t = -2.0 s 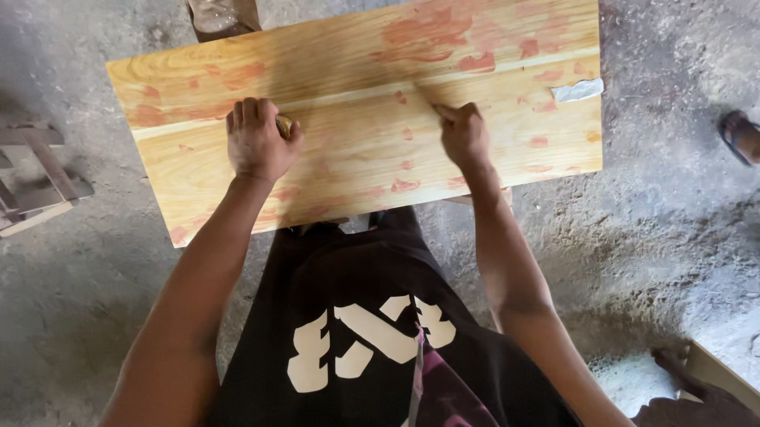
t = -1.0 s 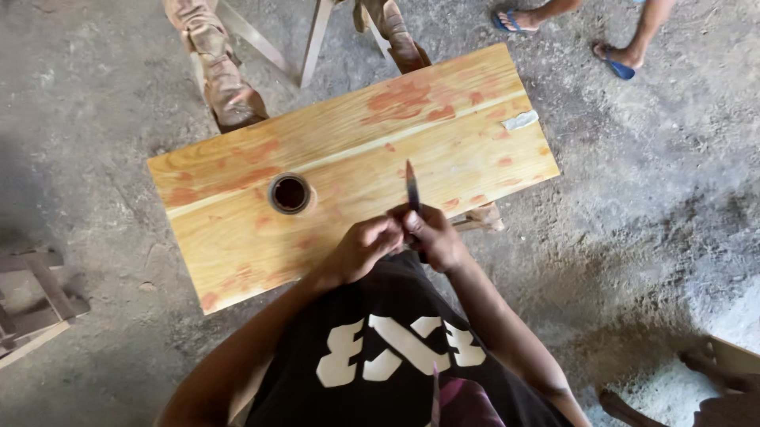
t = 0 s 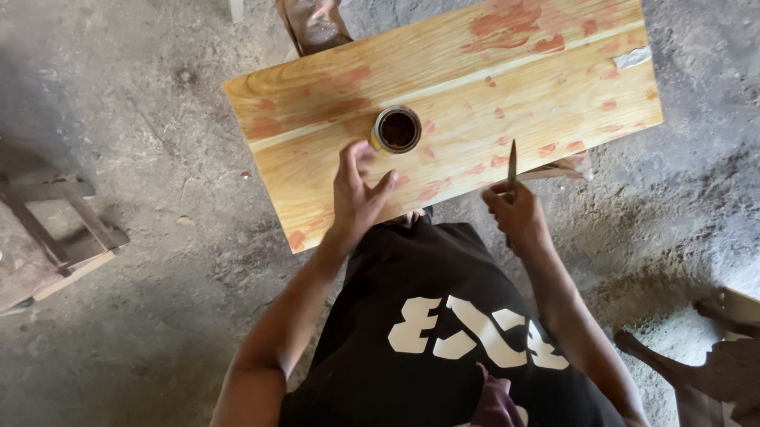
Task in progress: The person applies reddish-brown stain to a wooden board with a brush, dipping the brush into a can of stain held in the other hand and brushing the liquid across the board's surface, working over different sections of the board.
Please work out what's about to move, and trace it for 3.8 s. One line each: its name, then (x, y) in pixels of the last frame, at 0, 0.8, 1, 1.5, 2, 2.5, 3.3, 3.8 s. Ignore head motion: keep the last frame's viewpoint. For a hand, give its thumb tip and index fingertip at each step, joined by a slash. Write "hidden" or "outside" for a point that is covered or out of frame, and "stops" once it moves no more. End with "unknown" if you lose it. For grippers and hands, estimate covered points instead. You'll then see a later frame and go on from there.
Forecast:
small open can of reddish-brown stain: (397, 129) (419, 153) (431, 168) (426, 166) (418, 160) (440, 136) (479, 99) (481, 94)
narrow knife-like applicator with dark handle: (512, 173) (455, 165) (441, 167) (452, 171) (502, 181) (547, 150) (555, 48) (548, 33)
left hand: (401, 169)/(368, 137) (437, 171)/(414, 118) (444, 188)/(429, 135) (443, 181)/(417, 126) (440, 185)/(405, 124) (441, 157)/(427, 95) (474, 88)/(460, 61) (484, 75)/(458, 50)
right hand: (487, 196)/(491, 195) (483, 171)/(469, 163) (456, 176)/(454, 172) (475, 178)/(475, 183) (516, 192)/(520, 192) (560, 162)/(556, 149) (566, 55)/(561, 42) (556, 48)/(545, 26)

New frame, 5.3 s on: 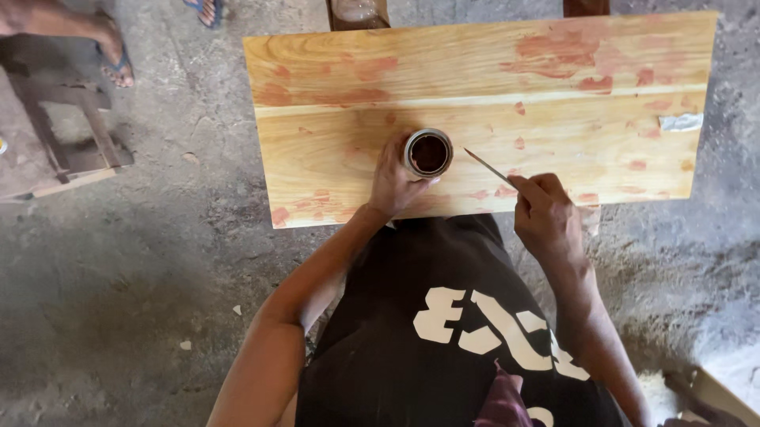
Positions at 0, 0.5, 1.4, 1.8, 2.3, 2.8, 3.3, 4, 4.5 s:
small open can of reddish-brown stain: (427, 153) (445, 164) (431, 136) (435, 138) (442, 134) (442, 136) (440, 138) stops
narrow knife-like applicator with dark handle: (494, 171) (449, 164) (509, 141) (508, 148) (503, 143) stops
left hand: (442, 175)/(416, 129) (445, 183)/(431, 135) (454, 155)/(424, 94) (452, 165)/(429, 100) (451, 160)/(432, 100) (449, 161)/(428, 102) (448, 163)/(428, 102) (448, 166)/(427, 107) (447, 169)/(426, 108)
right hand: (524, 196)/(512, 179) (462, 178)/(460, 167) (520, 150)/(515, 130) (519, 156)/(513, 136) (512, 154)/(507, 136) stops

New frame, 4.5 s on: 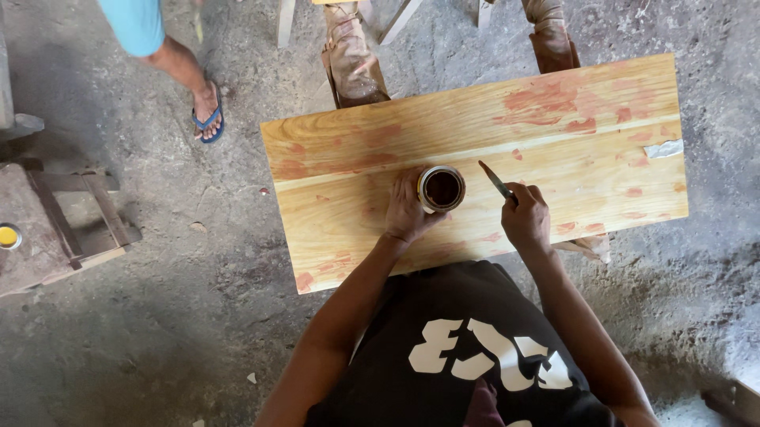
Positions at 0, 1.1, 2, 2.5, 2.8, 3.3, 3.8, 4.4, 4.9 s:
narrow knife-like applicator with dark handle: (500, 186) (500, 187) (494, 184) (502, 126) (476, 69) (524, 171) (506, 173) (526, 174) (493, 168)
right hand: (510, 194)/(504, 179) (508, 194)/(504, 179) (499, 192)/(499, 180) (506, 135)/(509, 117) (485, 82)/(486, 61) (526, 180)/(528, 170) (509, 180)/(509, 169) (533, 175)/(529, 159) (501, 172)/(495, 149)

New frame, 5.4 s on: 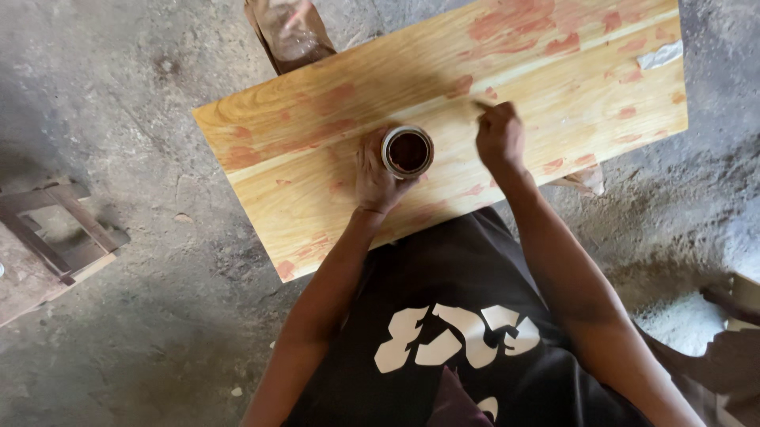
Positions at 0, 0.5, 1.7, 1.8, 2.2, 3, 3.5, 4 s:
small open can of reddish-brown stain: (406, 151) (406, 149) (257, 239) (209, 246) (82, 248) (188, 125) (247, 121) (247, 121)
narrow knife-like applicator with dark handle: (483, 106) (483, 149) (443, 203) (429, 205) (331, 219) (368, 139) (389, 110) (381, 83)
left hand: (436, 164)/(391, 114) (431, 161)/(391, 110) (284, 249)/(225, 209) (236, 258)/(172, 214) (109, 254)/(29, 212) (198, 164)/(176, 83) (238, 158)/(254, 90) (242, 158)/(252, 92)
right hand: (471, 104)/(455, 86) (490, 152)/(485, 138) (449, 223)/(448, 210) (432, 223)/(432, 208) (337, 238)/(340, 226) (372, 151)/(375, 138) (385, 123)/(383, 104) (383, 114)/(376, 88)

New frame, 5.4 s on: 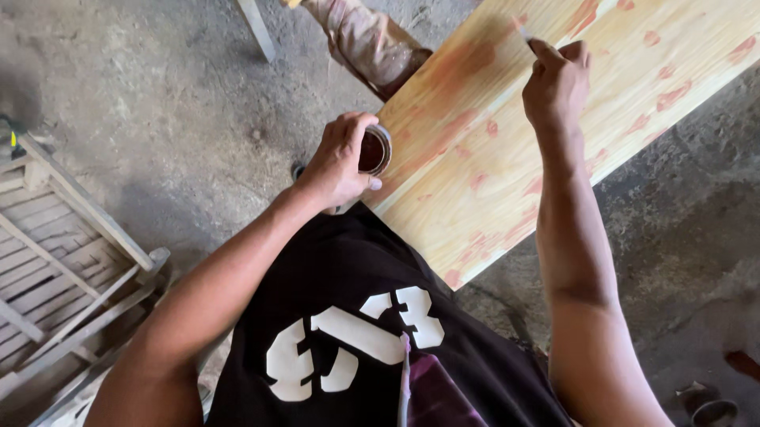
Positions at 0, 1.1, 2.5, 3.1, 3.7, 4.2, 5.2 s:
small open can of reddish-brown stain: (374, 151) (414, 147) (417, 118) (419, 117) (418, 116) (415, 115) (422, 112)
narrow knife-like applicator with dark handle: (527, 38) (437, 146) (515, 78) (514, 38) (579, 19) outside (540, 29)
left hand: (378, 184)/(375, 120) (413, 166)/(409, 115) (428, 129)/(417, 88) (429, 129)/(418, 87) (428, 128)/(417, 89) (427, 127)/(415, 88) (432, 123)/(418, 85)
right hand: (533, 64)/(520, 45) (459, 158)/(457, 160) (536, 80)/(522, 66) (536, 55)/(520, 40) (585, 19)/(571, 0) (599, 5)/outside (540, 23)/(523, 14)

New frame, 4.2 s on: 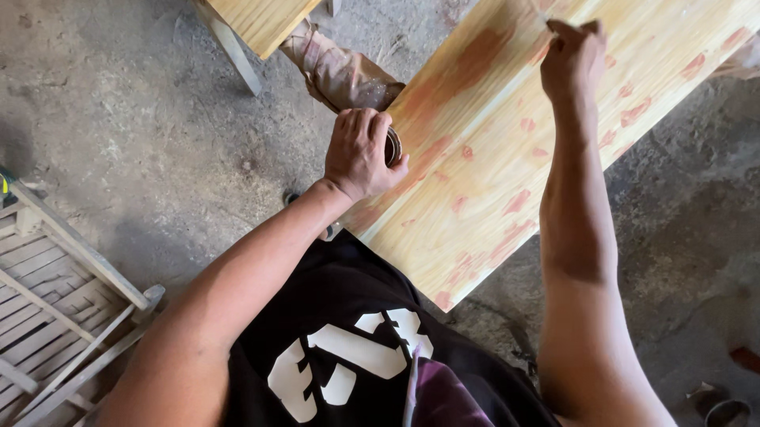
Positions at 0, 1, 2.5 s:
narrow knife-like applicator with dark handle: (543, 15) (502, 59) (538, 4)
right hand: (553, 35)/(533, 17) (501, 54)/(485, 46) (546, 16)/(521, 6)

